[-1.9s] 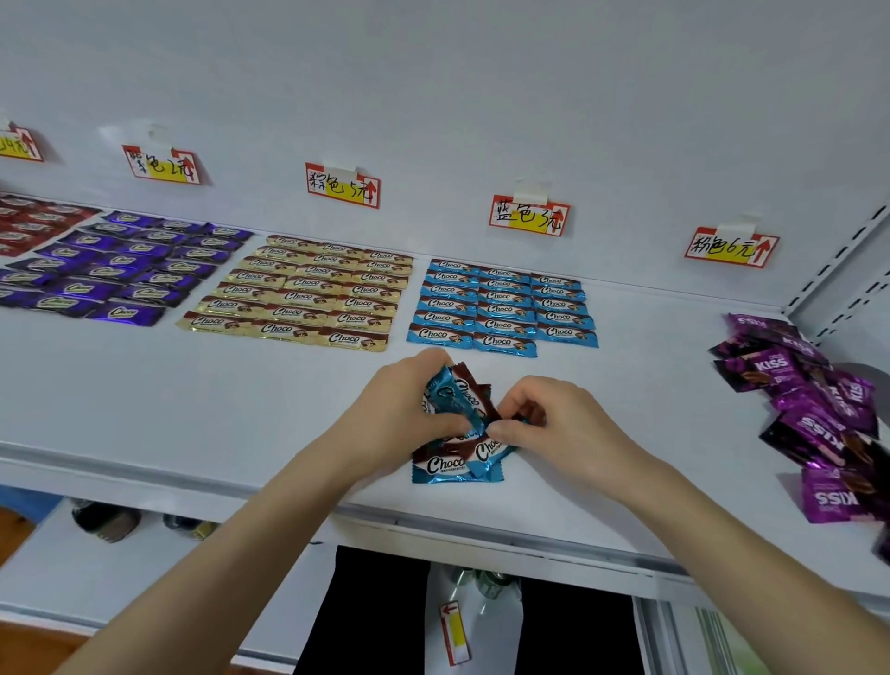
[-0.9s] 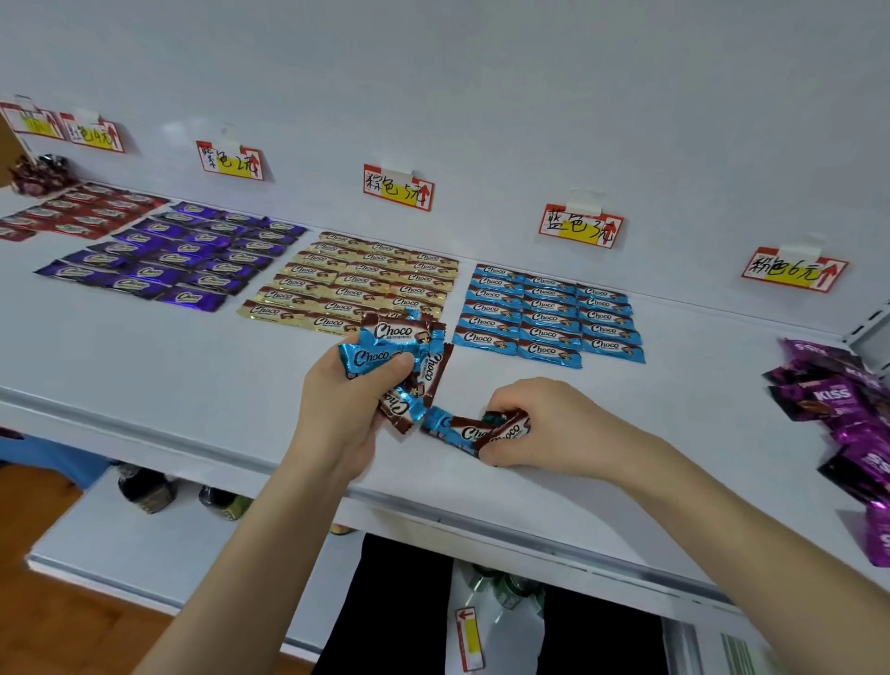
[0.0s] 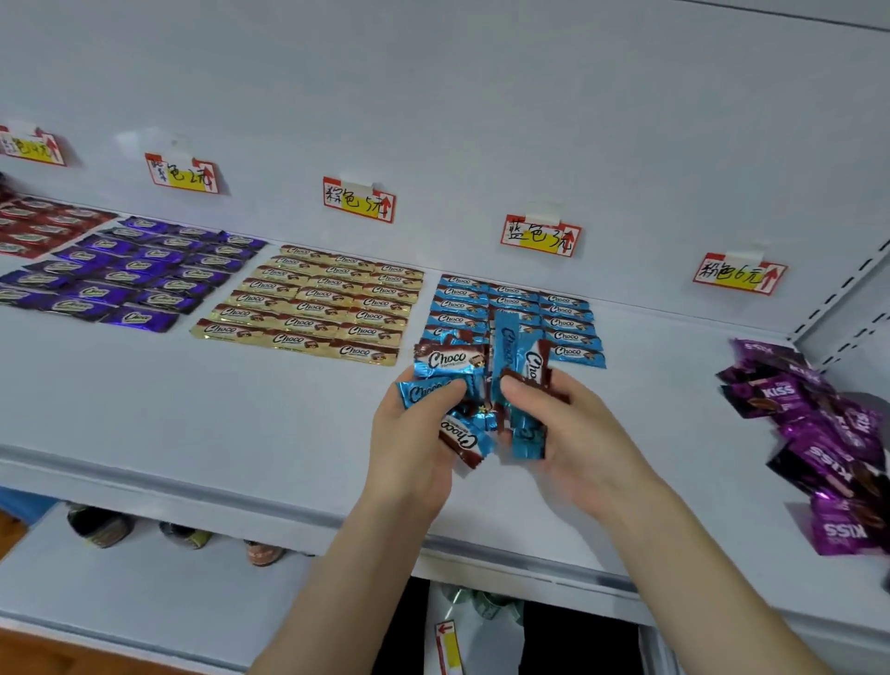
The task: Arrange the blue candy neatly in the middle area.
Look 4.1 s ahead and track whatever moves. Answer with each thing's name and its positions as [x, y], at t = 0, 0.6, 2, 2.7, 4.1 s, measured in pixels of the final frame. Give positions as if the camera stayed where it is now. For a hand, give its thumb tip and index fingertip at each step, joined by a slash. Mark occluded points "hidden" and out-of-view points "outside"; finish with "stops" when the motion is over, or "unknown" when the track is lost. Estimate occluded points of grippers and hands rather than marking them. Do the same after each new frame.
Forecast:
bunch of blue Choco candies: [451, 392] [475, 397] [485, 406] [470, 412] [470, 414]
blue Choco candy: hidden hidden [559, 398] [586, 389] [572, 369]
left hand: [461, 384]/[460, 358] [489, 370]/[482, 356] [509, 390]/[496, 371] [485, 392]/[469, 378] [485, 393]/[469, 379]
right hand: [496, 385]/[486, 364] [504, 385]/[499, 367] [564, 393]/[548, 397] [586, 414]/[579, 410] [570, 382]/[566, 367]

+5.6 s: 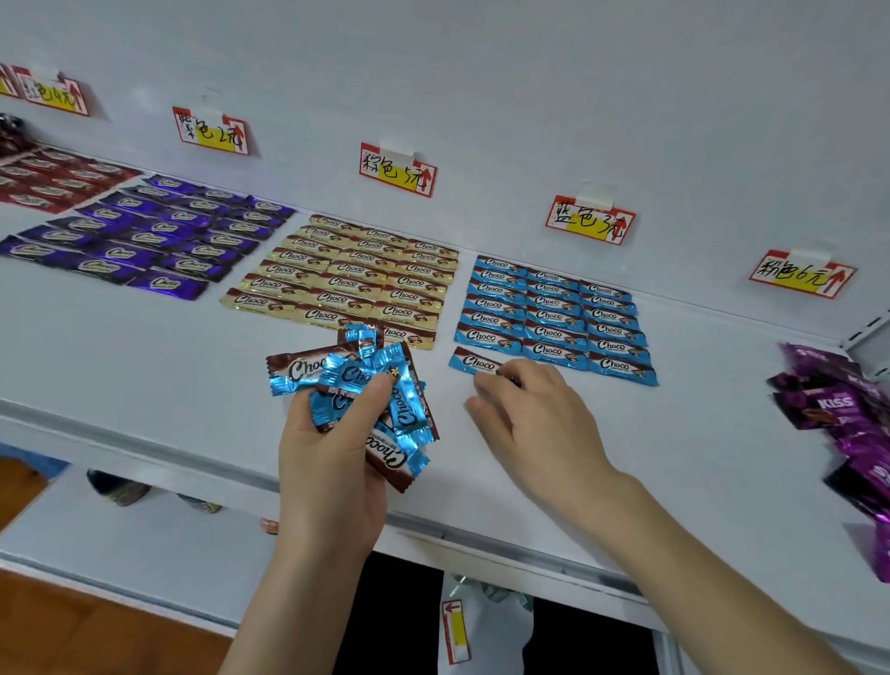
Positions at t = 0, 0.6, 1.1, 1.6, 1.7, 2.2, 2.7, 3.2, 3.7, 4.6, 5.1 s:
bunch of blue Choco candies: [364, 399] [370, 403] [373, 405] [406, 397] [428, 397] [479, 404] [492, 415] [490, 418] [462, 417] [442, 414] [450, 420]
blue Choco candy: hidden hidden hidden hidden [468, 394] [509, 387] [543, 404] [580, 356] [569, 419] [551, 374] [551, 372]
left hand: [378, 373]/[361, 355] [386, 379]/[370, 363] [391, 380]/[373, 361] [427, 374]/[410, 349] [453, 374]/[435, 349] [511, 383]/[496, 358] [521, 394]/[501, 364] [517, 399]/[498, 372] [482, 388]/[461, 370] [459, 389]/[442, 375] [475, 398]/[459, 376]
right hand: [471, 386]/[470, 371] [474, 380]/[471, 370] [474, 379]/[471, 365] [469, 385]/[472, 381] [463, 400]/[479, 384] [527, 408]/[522, 402] [541, 416]/[556, 385] [602, 377]/[574, 357] [577, 399]/[574, 378] [543, 395]/[542, 381] [545, 392]/[541, 371]

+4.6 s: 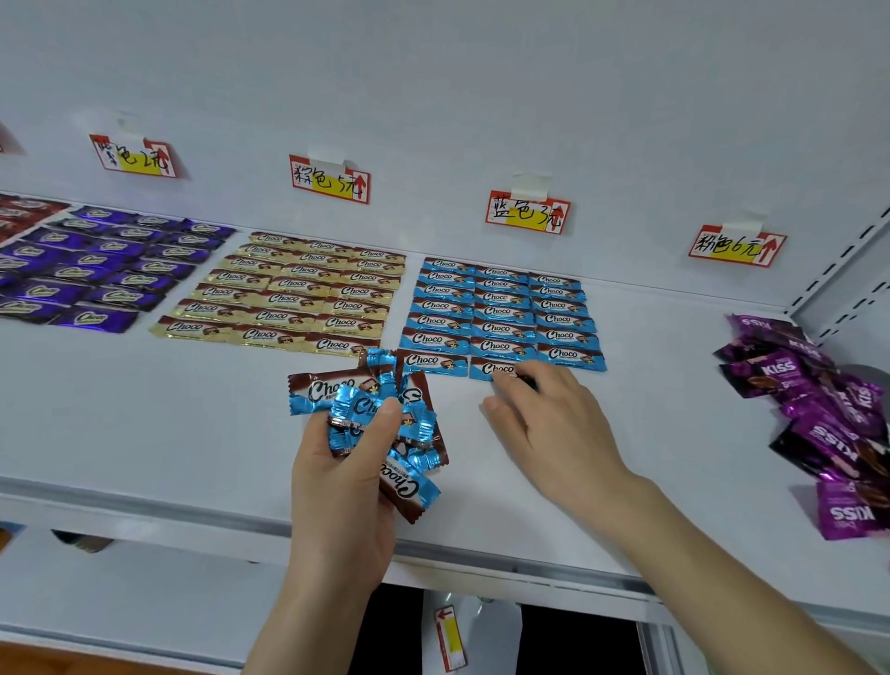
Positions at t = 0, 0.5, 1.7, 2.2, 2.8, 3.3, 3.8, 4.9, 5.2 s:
bunch of blue Choco candies: [375, 425] [384, 429] [432, 444] [454, 436] [445, 443] [446, 445] [440, 449] [325, 462] [296, 454]
blue Choco candy: hidden hidden [493, 424] [605, 413] [579, 380] stops
blue Choco candy: hidden hidden hidden hidden hidden hidden hidden [452, 416] [429, 403]
left hand: [391, 396]/[374, 384] [404, 404]/[393, 384] [448, 404]/[443, 383] [449, 396]/[450, 382] [438, 399]/[441, 392] [439, 401]/[443, 396] [440, 407]/[442, 400] [311, 416]/[323, 390] [280, 419]/[272, 388]
right hand: [487, 393]/[490, 378] [490, 390]/[488, 368] [500, 418]/[507, 394] [604, 423]/[599, 398] [571, 393]/[570, 376] [563, 396]/[562, 371] [565, 395]/[563, 369] [436, 379]/[439, 377] [415, 437]/[415, 416]

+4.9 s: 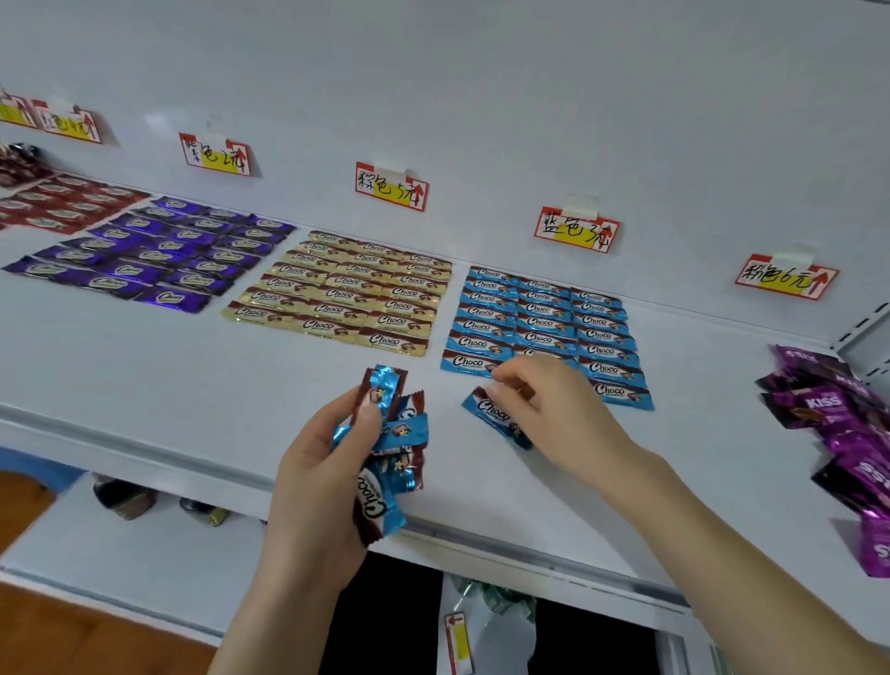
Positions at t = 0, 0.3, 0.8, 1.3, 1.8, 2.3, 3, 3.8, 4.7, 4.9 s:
bunch of blue Choco candies: [384, 445] [356, 436] [354, 437] [356, 437] [356, 439] [364, 439] [448, 453] [423, 443] [434, 441] [459, 441]
blue Choco candy: [498, 416] [478, 401] [466, 386] [466, 385] [467, 386] [467, 385] [488, 389] stops
blue Choco candy: hidden hidden hidden hidden hidden hidden [456, 456] [429, 441] [443, 434] [472, 431]
left hand: [376, 401]/[385, 379] [343, 402]/[339, 373] [336, 400]/[331, 372] [337, 400]/[331, 371] [339, 401]/[335, 371] [349, 402]/[343, 370] [450, 412]/[447, 369] [408, 402]/[416, 378] [437, 421]/[428, 376] [469, 426]/[453, 368]
right hand: [484, 380]/[485, 379] [463, 432]/[460, 414] [459, 413]/[451, 387] [460, 414]/[456, 396] [459, 414]/[457, 403] [460, 411]/[457, 394] [531, 387]/[531, 386] [536, 425]/[527, 412] [539, 421]/[534, 398] [552, 417]/[533, 405]

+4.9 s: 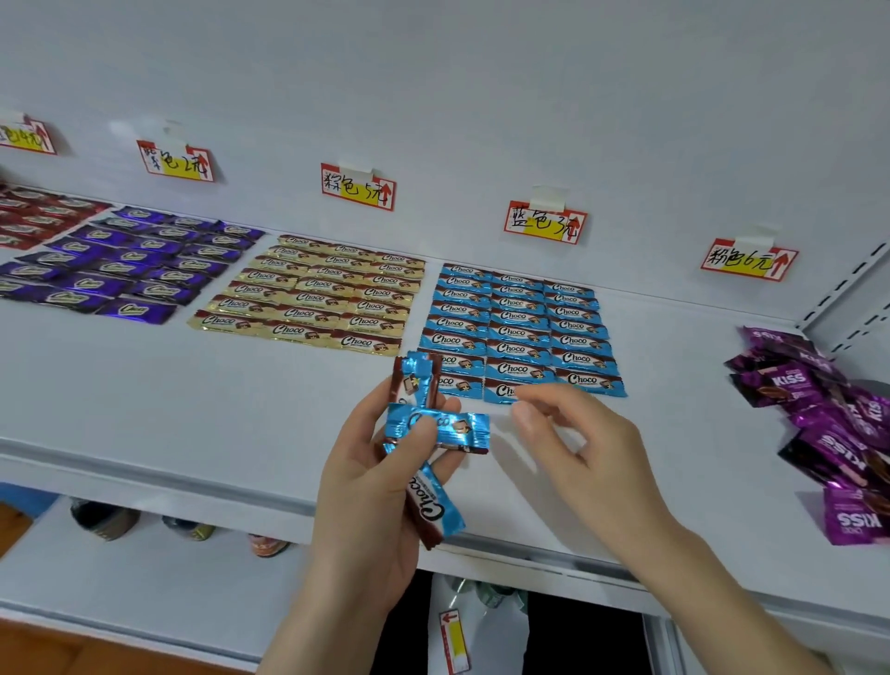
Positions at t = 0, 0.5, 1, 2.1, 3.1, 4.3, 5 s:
bunch of blue Choco candies: [427, 438] [472, 451] [495, 455] [473, 454] [479, 488] [316, 450] [319, 447]
blue Choco candy: [439, 427] [516, 434] [553, 441] [592, 405] hidden [595, 405] [595, 405]
blue Choco candy: hidden hidden hidden hidden [495, 420] [433, 411] [434, 407]
left hand: [435, 423]/[419, 366] [482, 408]/[478, 380] [524, 441]/[501, 379] [471, 429]/[469, 388] [495, 438]/[498, 412] [280, 419]/[307, 399] [283, 413]/[306, 396]
right hand: [517, 408]/[501, 399] [539, 444]/[535, 433] [564, 434]/[577, 413] [586, 420]/[581, 402] [504, 397]/[514, 389] [434, 441]/[438, 415] [429, 438]/[428, 416]

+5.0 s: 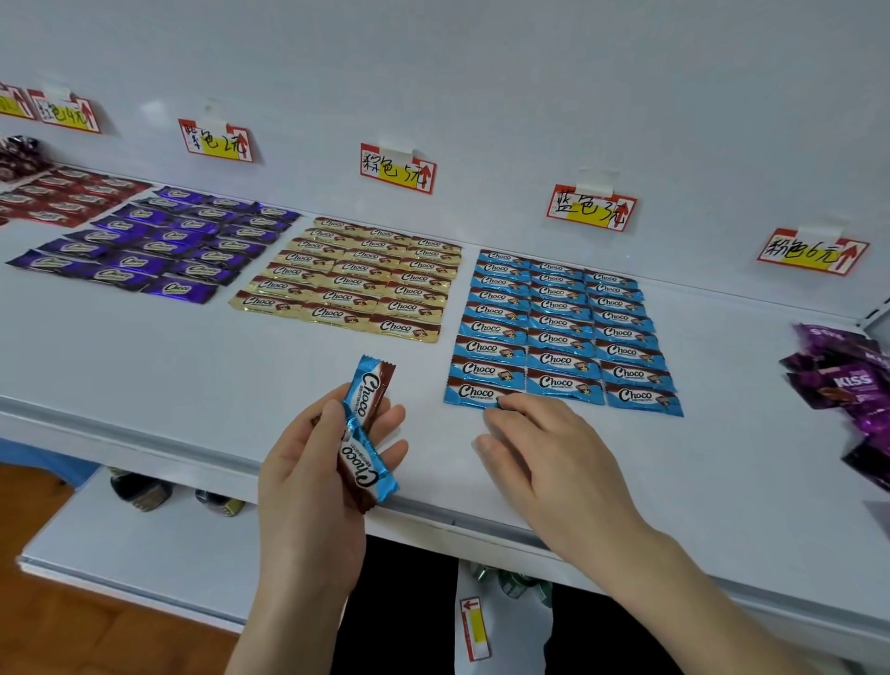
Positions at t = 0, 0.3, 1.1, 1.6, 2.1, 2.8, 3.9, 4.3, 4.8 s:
bunch of blue Choco candies: [364, 431] [365, 431] [477, 393] hidden hidden hidden hidden hidden hidden
blue Choco candy: [480, 395] [480, 395] [512, 403] stops
blue Choco candy: [364, 465] [365, 465] [484, 424] [589, 449] [584, 446] [560, 412] [545, 409] stops
blue Choco candy: hidden hidden hidden [463, 394] [460, 402] [440, 400] [594, 427] [688, 444] [666, 448]
left hand: [329, 396]/[353, 380] [328, 397]/[352, 379] [472, 385]/[474, 352] [446, 385]/[457, 373] [442, 391]/[451, 376] [419, 394]/[431, 375] [577, 439]/[564, 434] [607, 487]/[602, 473] [593, 511]/[590, 491]
right hand: [476, 427]/[470, 405] [477, 429]/[470, 405] [499, 445]/[505, 443] [619, 453]/[622, 456] [597, 475]/[580, 446] [554, 440]/[548, 403] [600, 420]/[607, 404] [690, 422]/[672, 424] [662, 475]/[659, 457]

